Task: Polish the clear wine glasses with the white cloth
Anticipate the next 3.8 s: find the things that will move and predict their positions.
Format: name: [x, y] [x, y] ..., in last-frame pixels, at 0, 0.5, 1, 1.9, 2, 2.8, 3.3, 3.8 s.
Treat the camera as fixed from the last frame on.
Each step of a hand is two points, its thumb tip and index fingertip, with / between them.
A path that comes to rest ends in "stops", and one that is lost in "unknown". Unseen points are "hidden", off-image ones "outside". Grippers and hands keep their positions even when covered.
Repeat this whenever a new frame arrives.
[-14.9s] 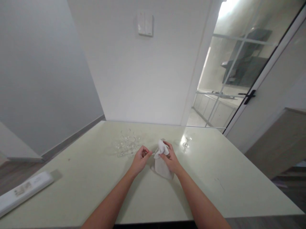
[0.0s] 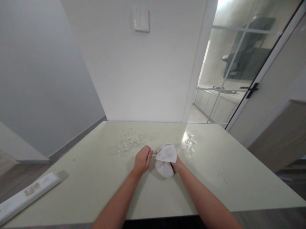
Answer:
white cloth: [166, 160] [164, 161] [166, 161] [167, 160] [167, 161] [165, 161] [166, 161] [168, 171]
clear wine glass: [159, 155] [159, 153] [159, 153] [159, 152] [159, 152] [158, 154] [157, 151] [160, 161]
left hand: [151, 152]/[152, 156] [148, 146]/[149, 155] [148, 148]/[149, 155] [154, 152]/[154, 151] [154, 152]/[154, 155] [154, 155]/[154, 158] [142, 143]/[143, 153] [148, 146]/[149, 157]
right hand: [164, 153]/[164, 152] [164, 152]/[164, 151] [164, 152]/[164, 149] [164, 151]/[163, 150] [164, 152]/[163, 151] [163, 152]/[162, 152] [166, 151]/[162, 151] [160, 165]/[161, 163]

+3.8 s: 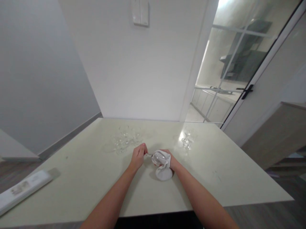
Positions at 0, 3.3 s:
clear wine glass: [157, 158] [150, 150]
left hand: [145, 144]/[145, 155] [150, 145]/[150, 142]

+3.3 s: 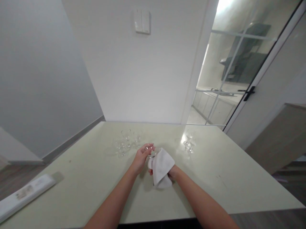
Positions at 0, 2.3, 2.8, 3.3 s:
clear wine glass: [152, 153] [191, 159] [192, 157] [193, 155]
left hand: [152, 148]/[152, 145] [209, 173]/[196, 166] unknown

